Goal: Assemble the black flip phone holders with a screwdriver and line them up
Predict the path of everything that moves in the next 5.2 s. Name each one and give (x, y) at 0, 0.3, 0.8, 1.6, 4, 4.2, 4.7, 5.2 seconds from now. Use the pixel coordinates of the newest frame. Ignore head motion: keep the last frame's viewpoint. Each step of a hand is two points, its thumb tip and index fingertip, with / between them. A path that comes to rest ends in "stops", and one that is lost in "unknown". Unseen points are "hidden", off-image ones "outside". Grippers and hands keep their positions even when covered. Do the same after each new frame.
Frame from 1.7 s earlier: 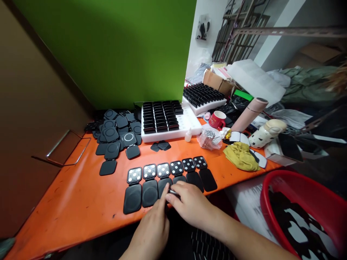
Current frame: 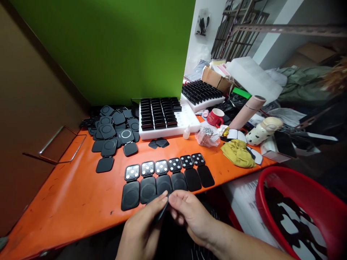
black flip phone holder: (162, 210) (155, 199) (169, 208) (215, 167) stops
black flip phone holder: hidden hidden hidden hidden (153, 191) (154, 188) (165, 184) (165, 182)
small metal screwdriver: hidden (173, 210) hidden hidden (168, 183) (169, 176) (169, 182) (169, 190)
left hand: (159, 215)/(166, 198) (156, 200)/(156, 191) (166, 224)/(176, 212) (207, 198)/(212, 179) (148, 174)/(153, 171) (156, 182)/(152, 171) (168, 194)/(165, 174) (170, 192)/(169, 175)
right hand: (171, 196)/(172, 211) (167, 197)/(165, 208) (176, 193)/(175, 205) (217, 163)/(223, 167) (159, 183)/(162, 191) (166, 176)/(161, 180) (168, 182)/(168, 184) (163, 191)/(166, 193)

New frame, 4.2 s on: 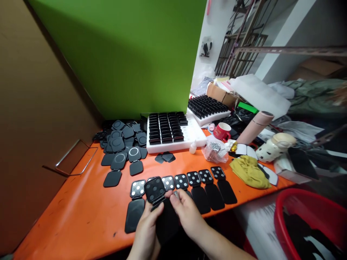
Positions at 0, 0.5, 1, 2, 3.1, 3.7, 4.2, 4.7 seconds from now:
black flip phone holder: (161, 208) (172, 204) (172, 202) (173, 206) (177, 215) (165, 206) (175, 217) (182, 220)
small metal screwdriver: (177, 195) (177, 203) (177, 212) (182, 203) hidden (181, 214) (191, 222) hidden
left hand: (163, 201)/(159, 189) (176, 216)/(172, 193) (178, 214)/(177, 194) (171, 228)/(174, 199) (174, 223)/(180, 204) (167, 198)/(165, 196) (173, 225)/(179, 212) (179, 234)/(185, 222)
right hand: (173, 195)/(168, 199) (176, 203)/(176, 204) (171, 214)/(174, 216) (176, 202)/(177, 209) (183, 201)/(185, 212) (184, 207)/(179, 223) (185, 209)/(186, 220) (192, 207)/(194, 220)

